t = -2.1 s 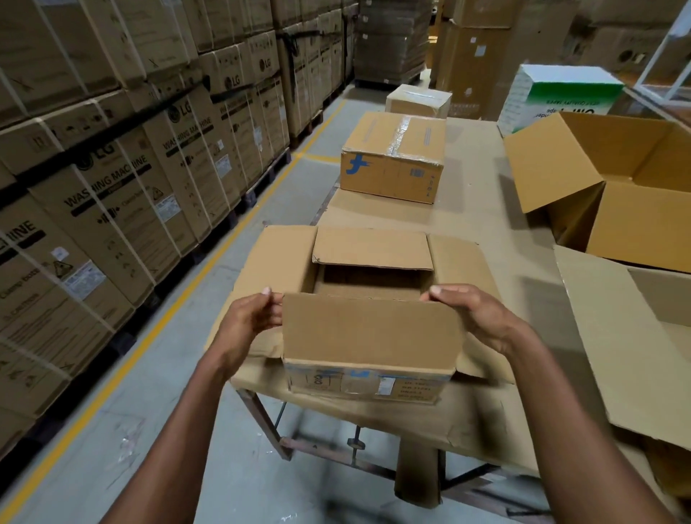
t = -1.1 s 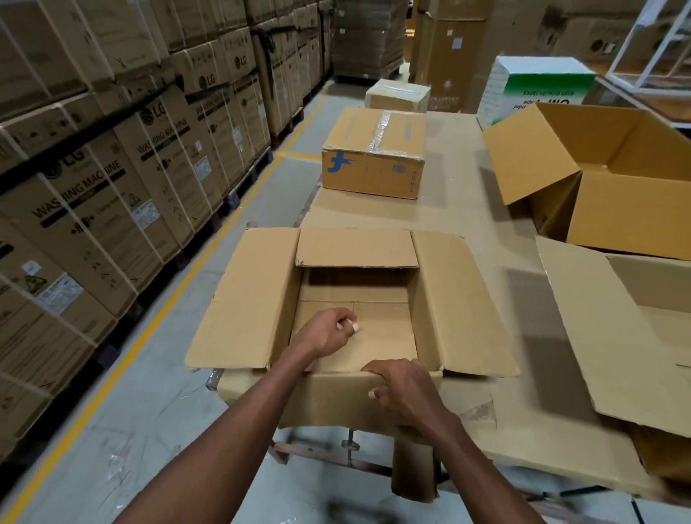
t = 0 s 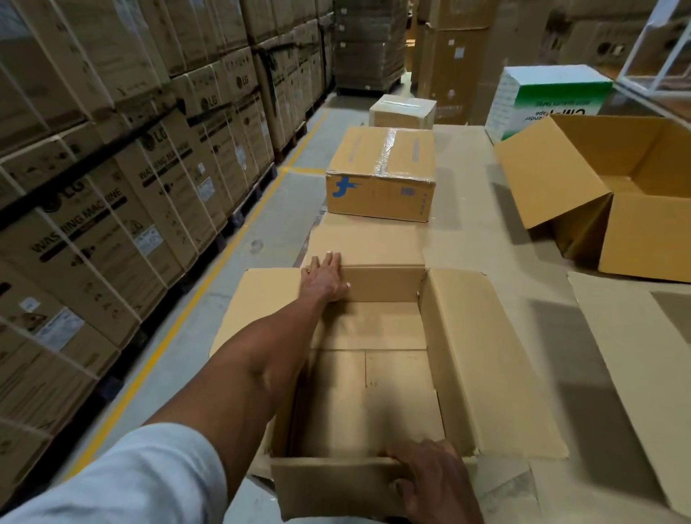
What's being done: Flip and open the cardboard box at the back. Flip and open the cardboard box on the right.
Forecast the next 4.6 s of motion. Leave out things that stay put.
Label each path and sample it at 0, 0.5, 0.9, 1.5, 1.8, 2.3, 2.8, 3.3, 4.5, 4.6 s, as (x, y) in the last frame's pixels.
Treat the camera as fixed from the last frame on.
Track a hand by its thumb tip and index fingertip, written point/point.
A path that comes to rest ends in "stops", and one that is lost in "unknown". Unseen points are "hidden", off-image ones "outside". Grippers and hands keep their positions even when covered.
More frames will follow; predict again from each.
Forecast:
plain brown cardboard box: (367, 373) (367, 374) (364, 370) (392, 347) stops
left hand: (349, 285)/(336, 253) (358, 284)/(338, 262) (344, 315)/(331, 300) (249, 497)/(252, 479) outside outside (58, 303)/(74, 301) (173, 204)/(182, 207) (358, 125)/(360, 130) (364, 129)/(367, 134)
right hand: (393, 523)/(378, 462) (395, 493)/(380, 448) (388, 479)/(377, 444) (316, 463)/(304, 444) (193, 512)/(179, 498) (94, 448)/(81, 434) (134, 285)/(131, 275) (220, 225)/(224, 218) (372, 164)/(386, 171) (376, 164)/(389, 174)

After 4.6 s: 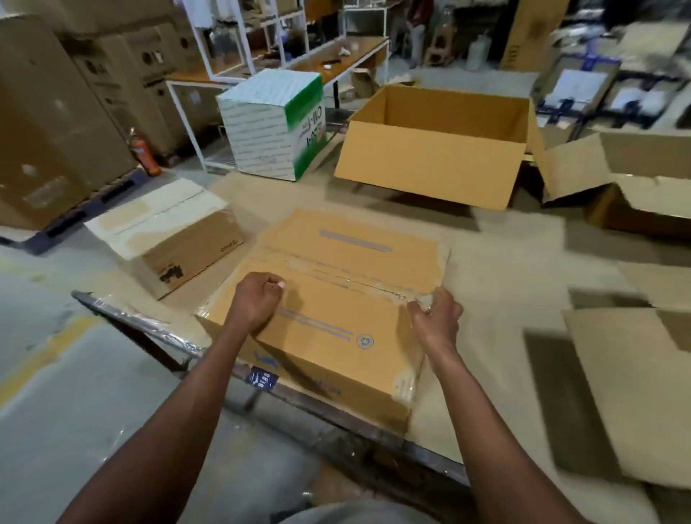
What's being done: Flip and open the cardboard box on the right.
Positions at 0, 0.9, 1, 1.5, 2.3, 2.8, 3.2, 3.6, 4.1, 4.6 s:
orange-brown Flipkart box: (335, 308) (335, 292) (344, 272) (375, 253) (365, 256) (373, 244) (368, 303) (367, 303) (366, 303) (356, 302)
left hand: (282, 285)/(285, 287) (262, 266)/(252, 245) (260, 258)/(247, 233) (276, 265)/(271, 242) (251, 183)/(258, 197) (245, 258)/(249, 236) (253, 330)/(260, 312) (236, 329)/(250, 294) (259, 304)/(255, 283) (208, 267)/(237, 287)
right hand: (410, 301)/(434, 291) (412, 307)/(423, 299) (420, 301)/(438, 287) (444, 317)/(478, 294) (508, 232)/(507, 245) (492, 319)/(492, 294) (449, 421)/(454, 382) (452, 408)/(474, 364) (459, 358)/(480, 344) (488, 350)/(472, 342)

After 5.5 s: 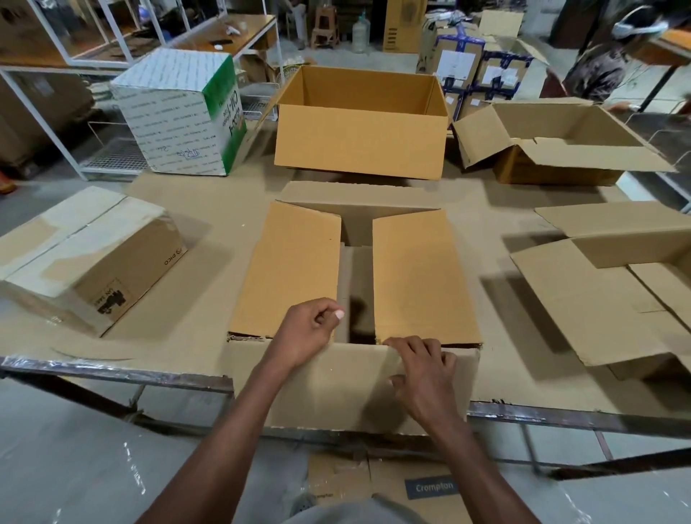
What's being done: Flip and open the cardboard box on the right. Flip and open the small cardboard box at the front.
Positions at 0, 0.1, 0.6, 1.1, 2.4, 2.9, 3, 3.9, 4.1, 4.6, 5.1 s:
orange-brown Flipkart box: (356, 303) (356, 302) (355, 300) (347, 297) (355, 302) (357, 304) (359, 304) (354, 286) stops
left hand: (339, 313)/(347, 316) (357, 311)/(369, 309) (374, 310)/(378, 312) (305, 250)/(285, 225) (274, 317)/(251, 302) (274, 317)/(255, 306) (274, 318)/(256, 307) (254, 323)/(245, 309) (212, 348)/(202, 332) (26, 409)/(31, 392) outside
right hand: (390, 375)/(386, 337) (390, 374)/(387, 338) (389, 384)/(391, 348) (390, 378)/(390, 343) (329, 300)/(356, 284) (447, 302)/(471, 285) (446, 310)/(472, 296) (415, 316)/(434, 297) (368, 318)/(371, 299) (157, 351)/(142, 336) (75, 305)/(85, 293)

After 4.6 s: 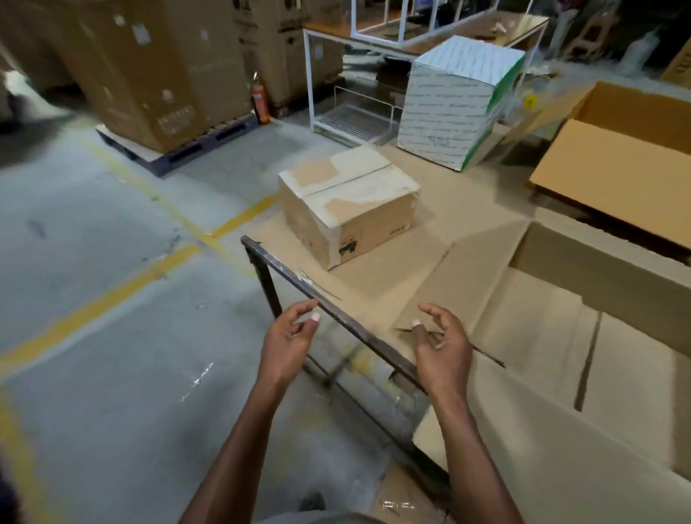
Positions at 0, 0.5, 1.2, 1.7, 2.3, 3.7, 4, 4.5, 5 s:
small cardboard box with pale patches: (349, 203) (349, 203) (346, 197) (352, 177) (361, 180) (350, 194) (337, 183) (328, 187) (341, 189)
left hand: (316, 314)/(320, 302) (272, 232)/(278, 228) (311, 174)/(306, 160) (303, 178)/(304, 159) (300, 164)/(316, 174) (296, 217)/(300, 187) (285, 173)/(295, 167) (285, 179)/(281, 193) (317, 204)/(323, 206)
right hand: (416, 323)/(418, 305) (350, 244)/(356, 237) (358, 188)/(386, 206) (356, 186)/(390, 180) (362, 201)/(390, 193) (338, 250)/(362, 240) (348, 210)/(364, 205) (306, 220)/(321, 208) (307, 248)/(326, 222)

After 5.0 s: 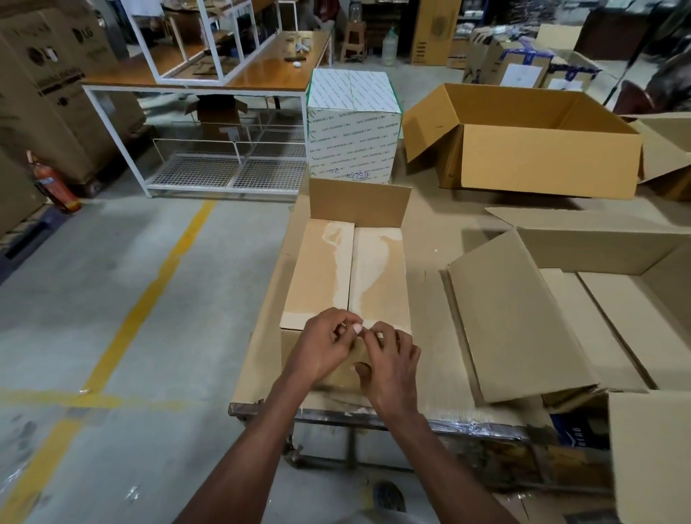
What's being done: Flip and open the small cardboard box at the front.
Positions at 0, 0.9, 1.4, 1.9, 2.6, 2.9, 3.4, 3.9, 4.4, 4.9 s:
small cardboard box with pale patches: (349, 286) (342, 294) (340, 284) (344, 287) (347, 301) (346, 298) (346, 302) (346, 307) (347, 305) (363, 287)
left hand: (357, 328)/(364, 326) (359, 274)/(344, 247) (310, 316)/(296, 286) (306, 313)/(296, 283) (314, 309)/(294, 276) (318, 296)/(297, 275) (360, 237)/(352, 199) (350, 248)/(348, 225) (354, 257)/(352, 243) (221, 351)/(220, 331)
right hand: (354, 379)/(362, 336) (356, 367)/(365, 339) (313, 319)/(309, 310) (307, 308)/(319, 288) (368, 353)/(385, 307) (369, 350)/(381, 314) (367, 352)/(385, 304) (367, 351)/(387, 297) (368, 344)/(391, 285) (294, 321)/(290, 301)

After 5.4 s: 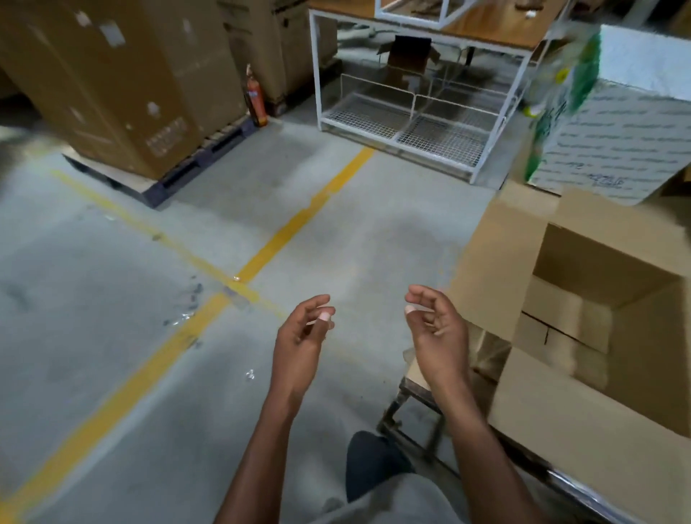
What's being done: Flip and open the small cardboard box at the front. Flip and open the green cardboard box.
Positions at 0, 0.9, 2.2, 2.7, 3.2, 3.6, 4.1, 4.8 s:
green and white CM-1 tape box: (615, 117) (615, 117) (606, 107) (613, 106) (577, 111) (569, 124) (563, 100) (594, 143)
left hand: (327, 316)/(331, 300) (398, 149)/(407, 145) (629, 17)/(638, 17) (615, 22)/(624, 32) (543, 53)/(565, 44) (528, 71)/(547, 71) (574, 12)/(574, 31) (539, 90)/(566, 81)
right hand: (410, 308)/(410, 290) (450, 162)/(459, 152) (639, 71)/(651, 85) (611, 69)/(629, 77) (516, 93)/(540, 89) (504, 100)/(519, 104) (552, 52)/(544, 79) (503, 134)/(529, 133)

